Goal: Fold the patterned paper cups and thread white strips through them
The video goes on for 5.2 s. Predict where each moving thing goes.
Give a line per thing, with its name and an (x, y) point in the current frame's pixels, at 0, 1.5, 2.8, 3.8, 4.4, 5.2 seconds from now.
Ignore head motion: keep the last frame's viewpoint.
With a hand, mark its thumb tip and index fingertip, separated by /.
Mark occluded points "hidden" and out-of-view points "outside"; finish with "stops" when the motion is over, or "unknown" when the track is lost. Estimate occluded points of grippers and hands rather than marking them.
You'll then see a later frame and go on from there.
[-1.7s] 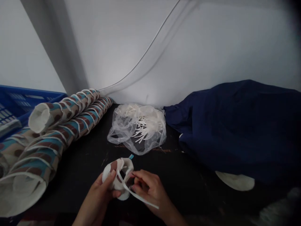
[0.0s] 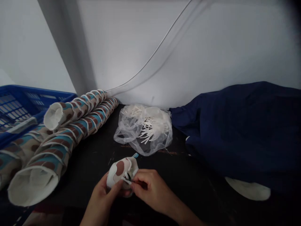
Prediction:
patterned fabric baby shoe: (122, 174) (122, 168) (121, 173) (136, 184) (130, 183) (128, 180)
white lace strip: (127, 180) (127, 182) (125, 177) (134, 163) (132, 183) (131, 181)
small red-handled threading tool: (138, 183) hidden (132, 171) (132, 149) (142, 177) (142, 173)
left hand: (126, 178)/(122, 166) (123, 179)/(124, 173) unknown
right hand: (133, 185)/(136, 194) (132, 185)/(127, 189) (131, 171)/(123, 172) (135, 151)/(133, 152) (139, 180)/(142, 187) (135, 180)/(135, 181)

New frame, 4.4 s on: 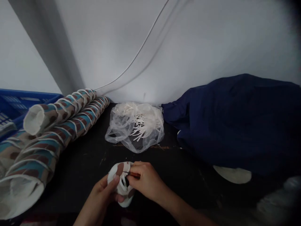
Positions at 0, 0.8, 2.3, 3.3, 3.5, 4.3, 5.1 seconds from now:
patterned fabric baby shoe: (121, 181) (118, 178) (115, 170) (115, 168) (115, 168) (116, 178) (120, 170)
white lace strip: (123, 181) (121, 179) (121, 167) (121, 167) (122, 167) (121, 182) (123, 177)
small red-handled threading tool: (133, 174) (132, 170) (127, 170) (128, 170) (128, 170) (128, 174) (132, 177)
left hand: (122, 175)/(126, 170) (119, 172)/(121, 165) (118, 172)/(118, 166) (118, 170)/(116, 164) (117, 170)/(115, 163) (118, 171)/(123, 168) (123, 181)/(125, 182)
right hand: (130, 177)/(133, 184) (125, 178)/(125, 179) (120, 176)/(124, 180) (122, 175)/(126, 180) (123, 175)/(127, 180) (124, 187)/(123, 183) (123, 177)/(125, 178)

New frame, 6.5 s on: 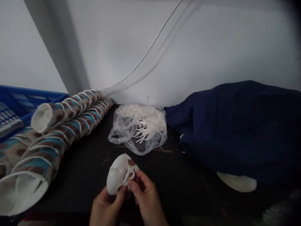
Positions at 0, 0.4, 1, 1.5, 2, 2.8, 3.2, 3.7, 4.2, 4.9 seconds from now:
patterned fabric baby shoe: (121, 173) (117, 172) (115, 172) (120, 171) (118, 170) (123, 176) (122, 175) (132, 180) (129, 177) (124, 174)
white lace strip: (130, 176) (124, 175) (127, 178) (125, 175) (124, 172) (128, 178) (127, 175) hidden hidden (125, 171)
small red-handled threading tool: (137, 178) hidden hidden hidden (136, 175) (134, 179) (129, 176) (146, 170) hidden hidden
left hand: (127, 184)/(125, 182) (121, 181)/(118, 181) (119, 186)/(117, 181) (118, 184)/(122, 182) (119, 176)/(121, 177) (125, 183)/(127, 187) (124, 180)/(126, 185) (121, 189)/(134, 184) (123, 179)/(125, 170) (120, 176)/(116, 175)
right hand: (130, 179)/(129, 181) (130, 193)/(122, 193) (131, 191)/(126, 196) (125, 184)/(121, 186) (133, 179)/(128, 185) (132, 182)/(131, 189) (135, 180)/(131, 179) (141, 174)/(133, 166) (128, 203)/(125, 200) (135, 179)/(129, 179)

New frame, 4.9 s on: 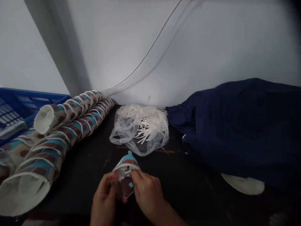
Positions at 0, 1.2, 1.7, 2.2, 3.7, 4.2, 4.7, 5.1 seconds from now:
patterned fabric baby shoe: (126, 175) (123, 179) (122, 179) (122, 181) (121, 182) (120, 172) (118, 177) (120, 175)
white lace strip: (127, 173) hidden hidden (121, 179) (122, 181) (122, 178) (123, 175) (123, 173)
left hand: (122, 177)/(117, 176) (121, 174)/(119, 172) (122, 173)/(119, 172) (122, 176)/(118, 172) (122, 174)/(119, 176) (117, 172)/(117, 169) (114, 173)/(117, 171) (115, 171)/(117, 168)
right hand: (136, 180)/(130, 181) (132, 179)/(125, 174) (128, 181)/(122, 171) (129, 179)/(123, 176) (127, 173)/(120, 179) (125, 178)/(117, 184) (123, 181)/(113, 176) (133, 175)/(125, 168)

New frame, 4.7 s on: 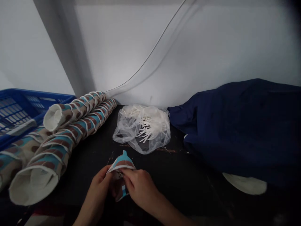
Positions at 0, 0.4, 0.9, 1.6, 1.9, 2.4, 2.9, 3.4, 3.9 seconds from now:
patterned fabric baby shoe: (121, 173) (123, 171) (127, 171) (130, 175) (131, 172) (131, 170) (132, 171) (127, 174) (139, 174)
left hand: (118, 169)/(120, 168) (118, 167)/(120, 165) (133, 173)/(131, 161) (133, 171)/(131, 164) (135, 168)/(131, 162) (134, 166)/(131, 162) (134, 168)/(133, 161) (125, 166)/(126, 159) (127, 169)/(128, 161)
right hand: (126, 177)/(117, 172) (136, 171)/(129, 164) (137, 171)/(131, 166) (140, 174)/(133, 166) (139, 172)/(133, 167) (139, 168)/(132, 164) (139, 174)/(131, 168) (157, 175)/(150, 173) (145, 173)/(144, 174)

